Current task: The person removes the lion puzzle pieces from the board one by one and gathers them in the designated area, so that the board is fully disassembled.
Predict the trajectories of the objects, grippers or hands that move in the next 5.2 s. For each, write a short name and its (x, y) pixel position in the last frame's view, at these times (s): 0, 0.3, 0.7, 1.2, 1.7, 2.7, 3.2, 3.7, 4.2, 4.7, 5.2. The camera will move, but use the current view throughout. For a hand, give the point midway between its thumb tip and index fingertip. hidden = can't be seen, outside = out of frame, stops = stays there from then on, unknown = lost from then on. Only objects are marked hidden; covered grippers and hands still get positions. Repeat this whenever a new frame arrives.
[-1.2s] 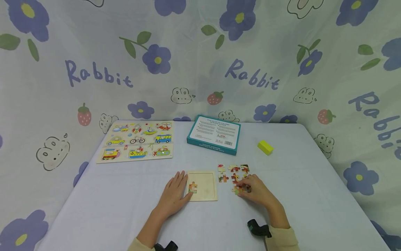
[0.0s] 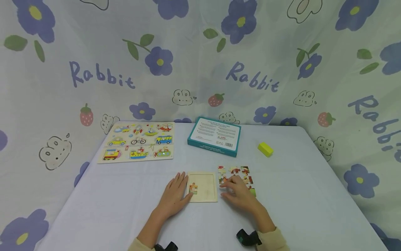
orange and green jigsaw piece: (194, 189) (194, 189) (194, 189) (194, 189) (194, 189) (195, 191) (195, 192) (196, 193) (198, 193) (205, 193) (215, 190)
right hand: (218, 194) (211, 197) (203, 199) (198, 192) (195, 191) (194, 193) (194, 192) (193, 195) (195, 194) (203, 193) (214, 190)

